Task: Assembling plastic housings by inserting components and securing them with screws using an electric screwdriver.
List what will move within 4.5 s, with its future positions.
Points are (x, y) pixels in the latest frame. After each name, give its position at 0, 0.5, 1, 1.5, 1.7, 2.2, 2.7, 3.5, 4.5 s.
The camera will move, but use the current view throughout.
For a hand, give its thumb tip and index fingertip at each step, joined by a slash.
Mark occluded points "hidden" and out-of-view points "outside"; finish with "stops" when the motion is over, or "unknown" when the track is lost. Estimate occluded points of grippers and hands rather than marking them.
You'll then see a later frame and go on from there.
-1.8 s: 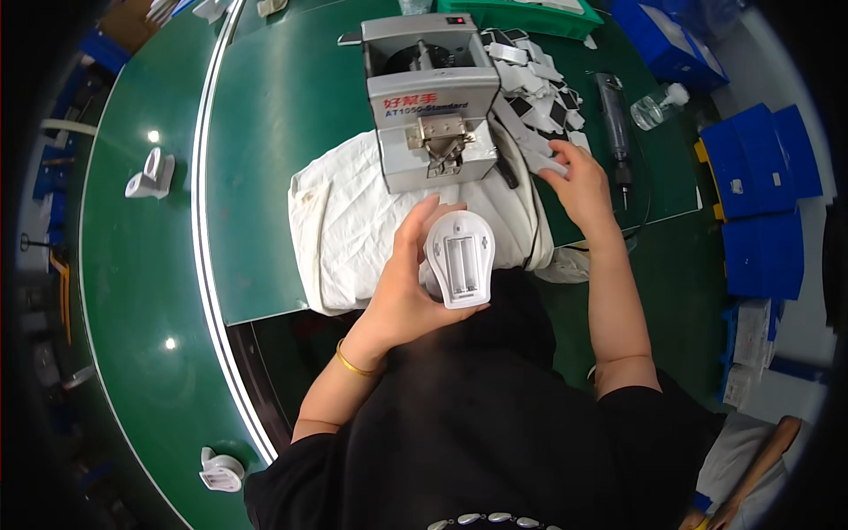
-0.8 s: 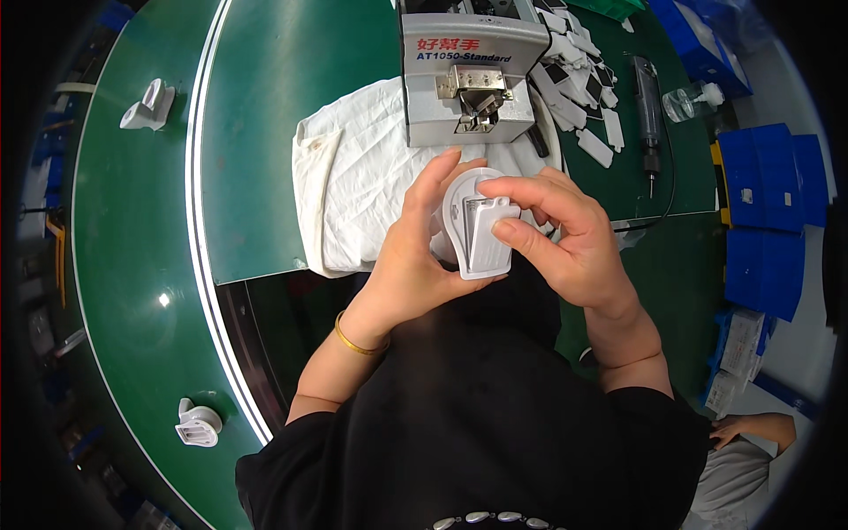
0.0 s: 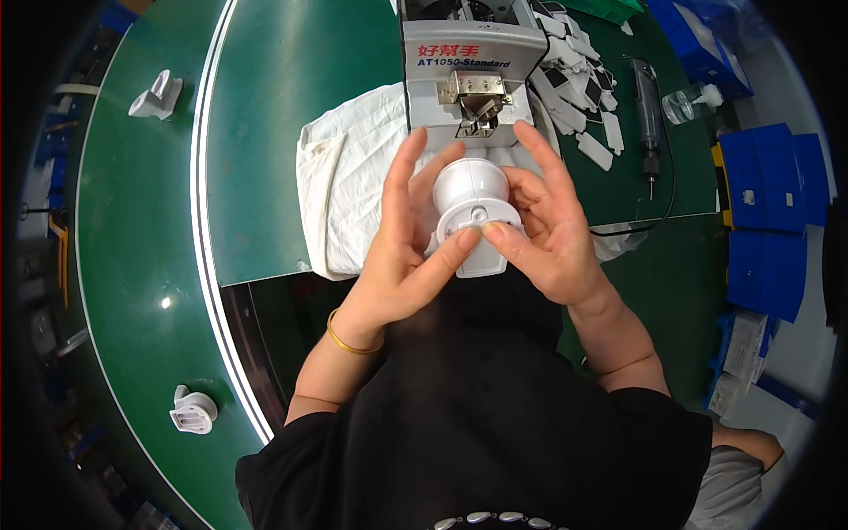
white plastic housing: (474, 219) (471, 214) (487, 225) (494, 234) (497, 232) (492, 231) (486, 228) (477, 228) (464, 222)
dark electric screwdriver: (648, 118) (648, 118) (640, 117) (668, 34) outside outside (666, 143) (636, 127) (663, 93)
white battery cover: (480, 249) (476, 225) (492, 230) (499, 246) (500, 243) (496, 241) (490, 241) (482, 239) hidden
left hand: (479, 238)/(418, 131) (495, 268)/(447, 151) (508, 276)/(469, 169) (509, 276)/(519, 219) (509, 275)/(521, 216) (502, 274)/(517, 221) (497, 270)/(508, 217) (485, 269)/(496, 214) (475, 254)/(488, 205)
right hand: (489, 233)/(518, 129) (548, 157)/(548, 109) (626, 109)/(633, 118) (635, 33)/outside (539, 21)/outside outside (576, 138)/(611, 41) (533, 127)/(577, 68) (657, 46)/(659, 42)

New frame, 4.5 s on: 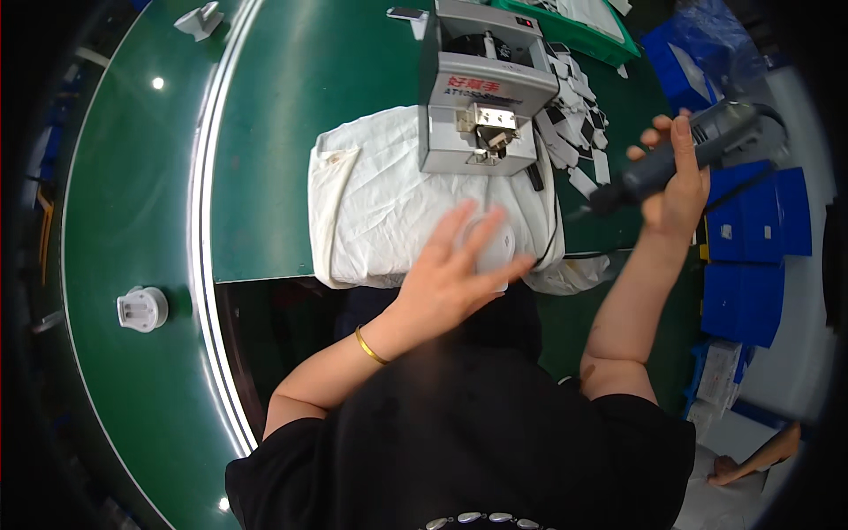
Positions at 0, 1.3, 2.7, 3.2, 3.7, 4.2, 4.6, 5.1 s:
white plastic housing: (488, 252) (173, 168) stops
white plastic housing: (142, 309) (164, 285) (521, 230) (506, 232) (514, 236) (511, 237) (521, 249) (507, 264)
dark electric screwdriver: (673, 159) (657, 179) (657, 179) (657, 179) (657, 179) (657, 179) (657, 179) (646, 177)
white battery cover: hidden hidden (604, 178) (513, 241) (505, 251) (497, 263) (506, 260) (499, 269)
left hand: (493, 281)/(512, 241) (187, 295)/(158, 257) (523, 288)/(494, 180) (516, 283)/(490, 183) (516, 285)/(485, 184) (498, 242)/(496, 190) (519, 309)/(529, 205) (506, 304)/(500, 222)
right hand: (675, 118)/(678, 111) (580, 167)/(589, 137) (606, 195)/(610, 173) (521, 233)/(520, 207) (515, 236)/(531, 164) (508, 246)/(529, 169) (520, 243)/(543, 173) (636, 163)/(645, 164)

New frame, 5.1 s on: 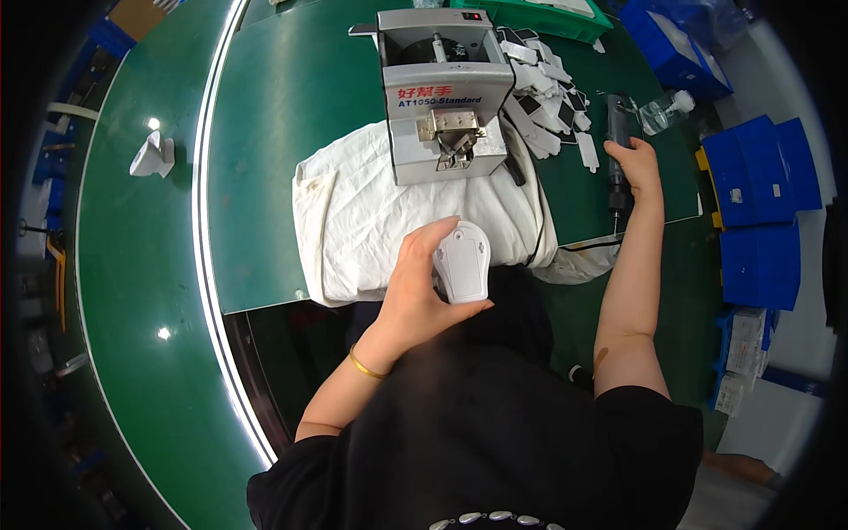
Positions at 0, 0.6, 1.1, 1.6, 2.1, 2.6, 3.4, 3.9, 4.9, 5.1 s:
white plastic housing: (462, 262) (462, 261) (463, 259) (462, 259) (465, 260) (467, 259) (468, 259) (467, 258) (357, 230) (171, 226)
dark electric screwdriver: (617, 152) (578, 78) (483, 39) (565, 135) (585, 204) (593, 197) (579, 181) (572, 178) (626, 147) (636, 141)
left hand: (480, 304)/(456, 221) (478, 297)/(477, 238) (480, 295)/(479, 236) (480, 295)/(483, 242) (480, 294)/(483, 243) (483, 294)/(486, 242) (483, 296)/(486, 246) (485, 295)/(483, 245) (339, 260)/(322, 228) (186, 245)/(164, 248)
right hand: (605, 140)/(617, 139) (574, 84)/(574, 13) (424, 63)/outside (504, 136)/(525, 62) (505, 199)/(536, 117) (516, 196)/(537, 115) (489, 191)/(510, 136) (480, 194)/(497, 130) (614, 135)/(620, 123) (622, 116)/(634, 101)

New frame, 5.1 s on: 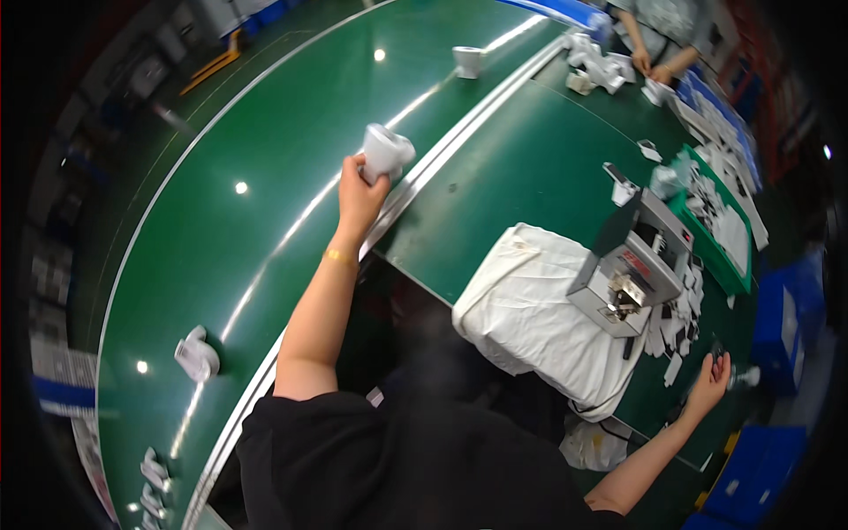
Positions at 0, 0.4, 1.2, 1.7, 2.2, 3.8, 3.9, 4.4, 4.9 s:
white plastic housing: (386, 152) (457, 105) stops
white plastic housing: (197, 355) (197, 355) (592, 337) (590, 369) (589, 391) (579, 398) (573, 396) (569, 358) (570, 348)
white battery cover: hidden hidden hidden hidden hidden hidden hidden (660, 316) (611, 374)
left hand: (386, 178)/(367, 160) (299, 235)/(266, 204) (567, 315)/(572, 283) (566, 405)/(604, 322) (560, 426)/(612, 356) (548, 429)/(597, 365) (545, 428)/(594, 358) (549, 402)/(577, 303) (555, 388)/(584, 309)
right hand: (709, 357)/(724, 352) (650, 333)/(660, 313) (555, 360)/(628, 331) (652, 323)/(657, 318) (751, 434)/(778, 423) unknown

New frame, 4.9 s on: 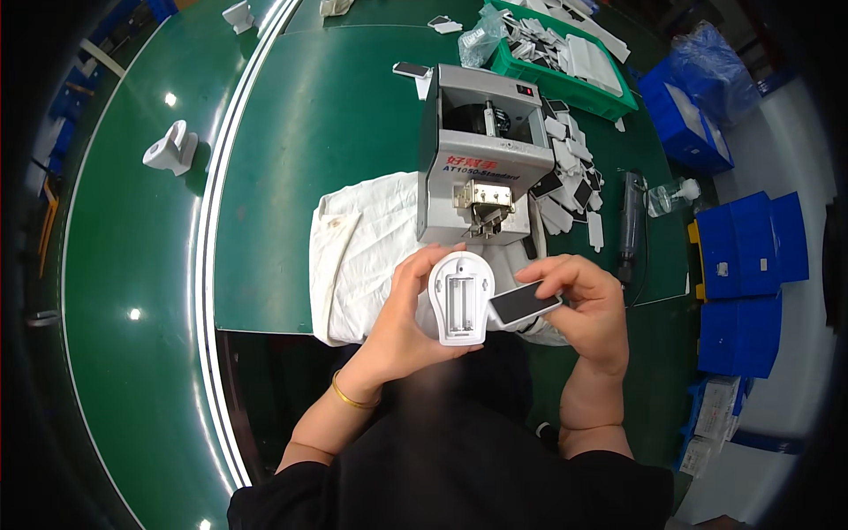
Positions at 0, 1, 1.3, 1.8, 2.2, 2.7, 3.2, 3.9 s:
white plastic housing: (461, 298) (467, 304) (468, 301) (492, 312) (493, 325) (481, 318) (478, 316) (471, 320)
dark electric screwdriver: (631, 227) (631, 227) (631, 227) (631, 227) (626, 229) (628, 174) (614, 136) (618, 221)
white battery cover: (525, 302) (472, 318) (469, 316) (477, 323) (472, 335) stops
left hand: (473, 346)/(450, 249) (472, 345)/(462, 253) (473, 346)/(459, 259) (486, 359)/(465, 249) (476, 374)/(465, 274) (479, 361)/(499, 314) stops
right hand: (540, 305)/(545, 289) (485, 308)/(482, 282) (481, 304)/(498, 227) (496, 303)/(508, 228) (614, 221)/(626, 222) (624, 184)/(639, 115) (560, 169)/(609, 86) (549, 206)/(594, 140)

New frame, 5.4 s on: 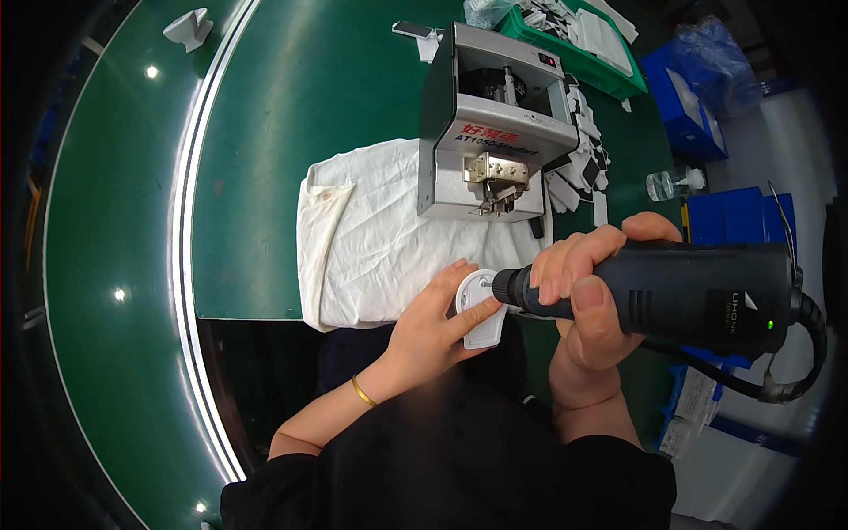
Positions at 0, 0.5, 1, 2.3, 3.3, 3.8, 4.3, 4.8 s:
white plastic housing: hidden (482, 308) (474, 298) (123, 188) stops
white plastic housing: hidden outside outside outside (503, 311) (480, 282) stops
dark electric screwdriver: (645, 290) (648, 272) (625, 209) hidden (633, 222) stops
white battery cover: hidden hidden hidden hidden hidden (564, 194) (546, 262) (498, 300)
right hand: (558, 287)/(616, 213) (594, 266)/(639, 199) (618, 190)/(620, 187) (373, 328)/(357, 312) (545, 273)/(534, 234) (565, 200)/(574, 182) (538, 277)/(550, 219) (502, 294)/(504, 261)

